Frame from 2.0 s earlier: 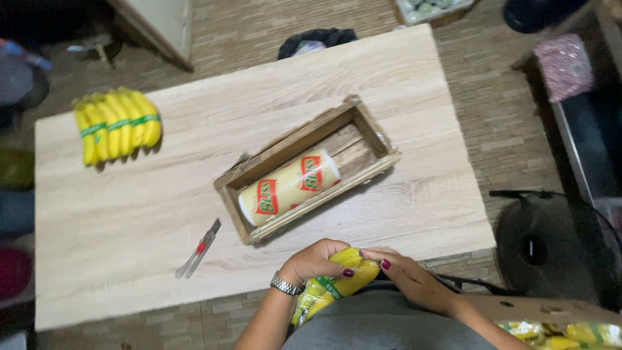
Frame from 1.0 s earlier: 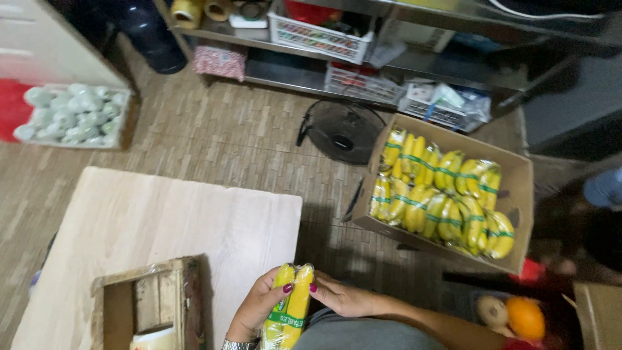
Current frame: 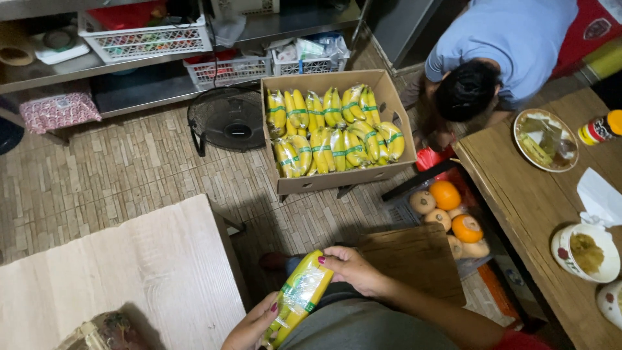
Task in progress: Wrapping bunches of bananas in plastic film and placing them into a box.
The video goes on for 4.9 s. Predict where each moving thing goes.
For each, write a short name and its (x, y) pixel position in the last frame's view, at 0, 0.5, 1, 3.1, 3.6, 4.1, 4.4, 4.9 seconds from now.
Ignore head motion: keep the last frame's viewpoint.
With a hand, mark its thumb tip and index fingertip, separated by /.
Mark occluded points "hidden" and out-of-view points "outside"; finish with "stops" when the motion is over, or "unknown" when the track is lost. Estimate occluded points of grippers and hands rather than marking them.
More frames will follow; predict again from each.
wrapped banana bunch with green band: (299, 297) (308, 310) (330, 265) (357, 150) (349, 148) (347, 145) (346, 147) (349, 138)
left hand: (279, 302)/(290, 294) (291, 314)/(303, 312) (271, 305)/(300, 307) unknown
right hand: (320, 260)/(315, 259) (320, 282)/(315, 280) (349, 253)/(347, 248) (370, 149)/(372, 155) (355, 168)/(357, 161) (340, 163)/(356, 151) (337, 157)/(359, 152) (343, 145)/(359, 149)

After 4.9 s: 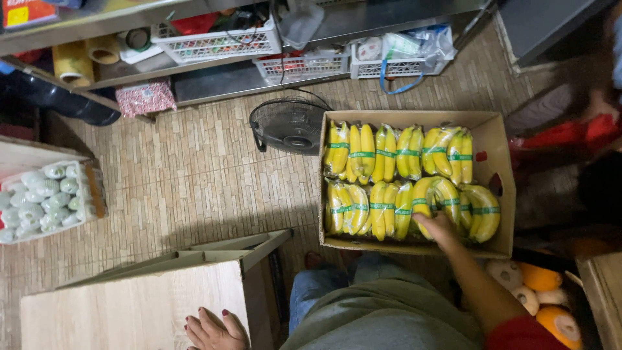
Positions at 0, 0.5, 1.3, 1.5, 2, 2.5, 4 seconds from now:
wrapped banana bunch with green band: (424, 201) (404, 186) (382, 143) (383, 134) (378, 142) (377, 138) (354, 207)
left hand: (223, 312)/(201, 311) (225, 312)/(200, 310) (226, 312)/(200, 310) (225, 310)/(200, 307) (226, 310)/(201, 308) (222, 308)/(198, 307) outside
right hand: (412, 213)/(433, 214) (416, 210)/(424, 183) (405, 131)/(388, 157) (401, 130)/(387, 139) (402, 126)/(399, 135) (377, 161)/(397, 161) (280, 348)/(273, 347)

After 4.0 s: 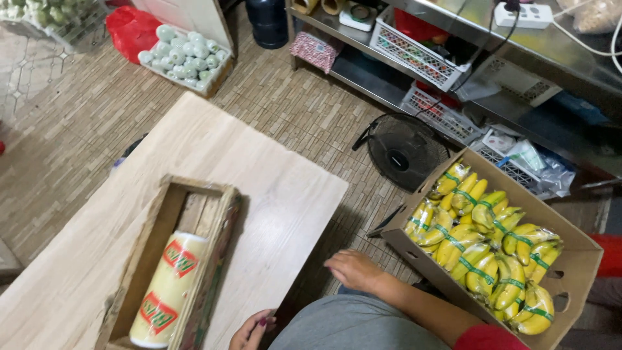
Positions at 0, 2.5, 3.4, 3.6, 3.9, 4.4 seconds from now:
banana bunch with green band: hidden outside (262, 233) (270, 221) (272, 218) (262, 221)
wooden film dispenser box: (173, 267) (173, 267) (173, 267) (173, 267) (178, 262) (161, 256)
roll of plastic film: (168, 289) (168, 289) (168, 289) (168, 289) (170, 286) (151, 279)
left hand: (266, 321)/(271, 311) outside (198, 333)/(188, 311) outside/(149, 349) outside outside
right hand: (331, 269)/(324, 265) (276, 222)/(285, 202) (264, 226)/(271, 211) (272, 214)/(271, 206) (273, 212)/(279, 201) (214, 212)/(208, 181)

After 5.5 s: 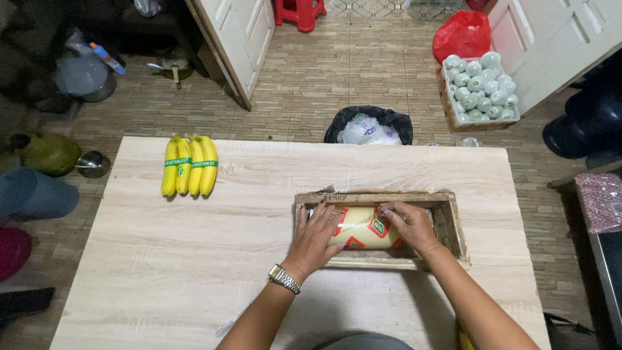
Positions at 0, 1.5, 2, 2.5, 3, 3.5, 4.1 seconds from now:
banana bunch with green band: (465, 336) (465, 336) (475, 321) (480, 306) (384, 313) (375, 322) (369, 322)
left hand: (343, 246)/(343, 215) outside outside outside outside (370, 299)/(369, 296) (360, 293)/(360, 291)
right hand: (384, 213)/(380, 210) outside (450, 339)/(492, 335) (474, 339)/(503, 292) (421, 325)/(393, 291) (396, 346)/(384, 301) (384, 345)/(369, 298)

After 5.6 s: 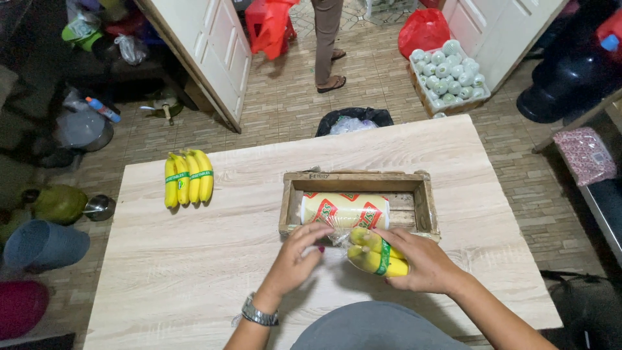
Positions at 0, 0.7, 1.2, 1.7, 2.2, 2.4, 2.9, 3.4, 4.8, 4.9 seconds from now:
banana bunch with green band: (379, 255) (385, 254) (393, 258) (380, 275) (370, 278) (369, 273) (362, 258) (354, 247) (333, 246) (329, 247)
left hand: (317, 252)/(333, 231) (336, 256)/(338, 232) (344, 244)/(347, 241) (345, 232)/(349, 234) (360, 266)/(366, 261) (369, 289)/(374, 270) (352, 252)/(354, 246) (355, 271)/(347, 238) (335, 265)/(314, 249) (330, 263)/(312, 251)
right hand: (389, 282)/(372, 230) (392, 284)/(379, 231) (396, 289)/(387, 238) (401, 293)/(372, 252) (388, 293)/(374, 259) (378, 293)/(350, 258) (383, 275)/(350, 244) (367, 255)/(359, 221) (373, 242)/(391, 216) (376, 243)/(391, 216)

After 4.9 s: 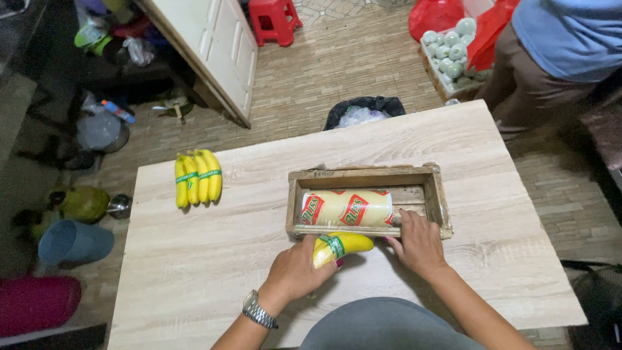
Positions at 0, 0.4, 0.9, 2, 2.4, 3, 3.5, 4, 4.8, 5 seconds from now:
banana bunch with green band: (336, 247) (327, 243) (323, 240) (336, 276) (338, 273) (332, 271) (335, 269) (326, 272) stops
wooden film dispenser box: (368, 202) (366, 207) (366, 207) (365, 206) (359, 215) stops
utility knife with red slider: (270, 292) (270, 292) (270, 292) (270, 292) (270, 292) (270, 292) (270, 292) (265, 279) (256, 256) (291, 229)
left hand: (338, 263)/(319, 251) (328, 236)/(320, 249) (342, 275)/(337, 240) (325, 280)/(336, 269) (327, 281)/(338, 267) (341, 290)/(329, 267) (345, 285)/(331, 264) (277, 270)/(271, 257) (257, 243)/(260, 230) (294, 237)/(307, 210)
right hand: (386, 239)/(401, 211) (346, 236)/(340, 223) (338, 226)/(341, 225) (379, 243)/(394, 219) (385, 265)/(385, 257) (346, 277)/(348, 258) (360, 259)/(354, 253) (354, 263)/(354, 247) stops

